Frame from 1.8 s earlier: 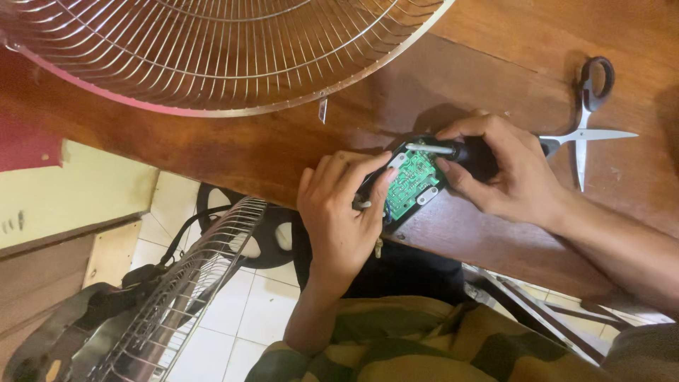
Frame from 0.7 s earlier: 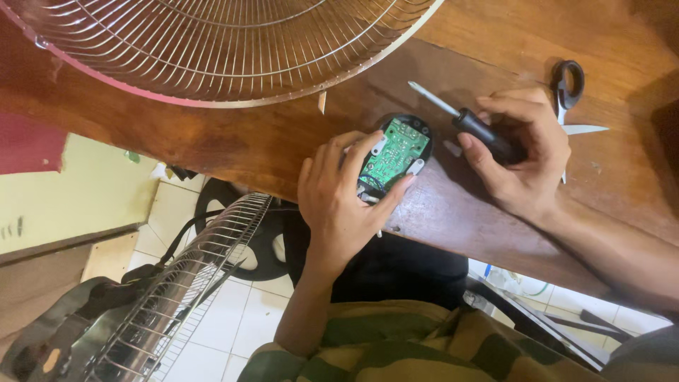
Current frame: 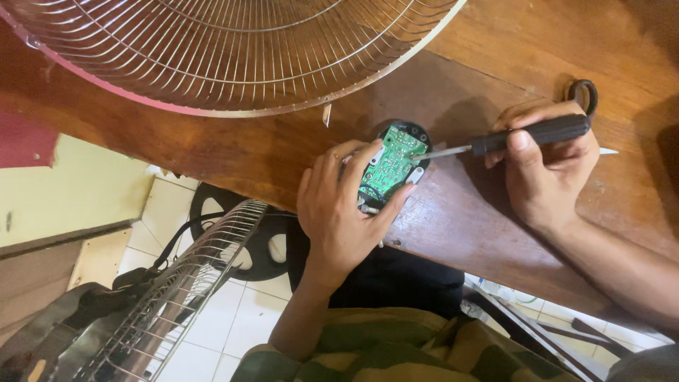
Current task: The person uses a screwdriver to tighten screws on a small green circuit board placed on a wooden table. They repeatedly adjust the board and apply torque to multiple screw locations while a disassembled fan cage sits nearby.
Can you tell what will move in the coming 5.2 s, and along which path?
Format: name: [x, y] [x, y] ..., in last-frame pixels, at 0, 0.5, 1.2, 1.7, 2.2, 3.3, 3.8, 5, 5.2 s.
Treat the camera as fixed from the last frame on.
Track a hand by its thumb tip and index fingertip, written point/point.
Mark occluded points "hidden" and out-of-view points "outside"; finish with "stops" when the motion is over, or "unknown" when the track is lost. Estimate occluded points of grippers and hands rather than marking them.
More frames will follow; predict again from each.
black-handled screwdriver: [499, 142] [512, 137] [510, 154] [501, 152] [502, 166] [508, 161] [511, 162] [497, 174] [502, 179]
left hand: [410, 186]/[378, 143] [411, 186]/[378, 142] [413, 190]/[395, 147] [412, 190]/[405, 157] [412, 191]/[405, 160] [412, 189]/[405, 156] [410, 189]/[402, 153] [414, 188]/[382, 131] [412, 186]/[381, 132]
right hand: [519, 139]/[525, 133] [532, 127]/[539, 123] [519, 153]/[538, 135] [510, 154]/[529, 132] [480, 164]/[518, 146] [477, 153]/[522, 140] [481, 161]/[529, 145] [465, 175]/[509, 159] [469, 176]/[514, 158]

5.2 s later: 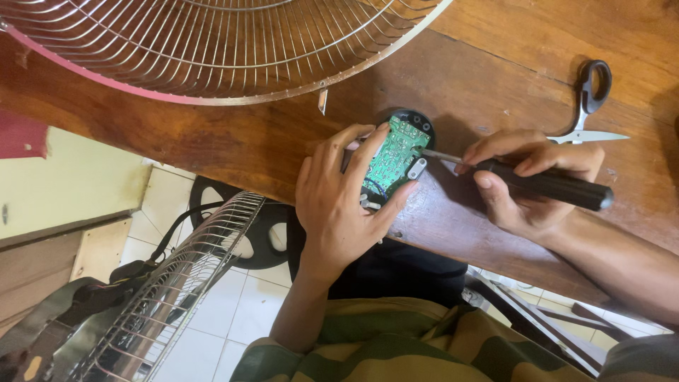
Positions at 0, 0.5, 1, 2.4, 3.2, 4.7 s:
green circuit board in black oval housing: [396, 157] [395, 158] [394, 159] [398, 158] [398, 158] [409, 199]
left hand: [416, 182]/[382, 124] [414, 182]/[382, 129] [413, 183]/[382, 132] [412, 184]/[399, 146] [415, 185]/[401, 148] [427, 223]/[417, 190]
right hand: [477, 172]/[527, 153] [469, 173]/[517, 154] [467, 177]/[516, 158] [471, 178]/[500, 158] [465, 178]/[497, 161] [478, 168]/[493, 160]

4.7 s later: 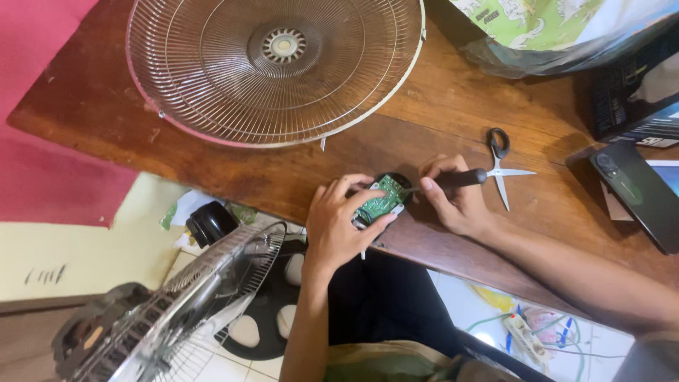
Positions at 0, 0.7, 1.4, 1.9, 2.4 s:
black-handled screwdriver: [446, 181] [441, 185] [444, 182] [465, 165] [464, 165]
left hand: [395, 217]/[384, 194] [390, 209]/[379, 180] [393, 210]/[373, 173] stops
right hand: [425, 182]/[433, 175] [417, 186]/[426, 177] [407, 192]/[418, 175] [420, 173]/[429, 166] [418, 173]/[427, 166]

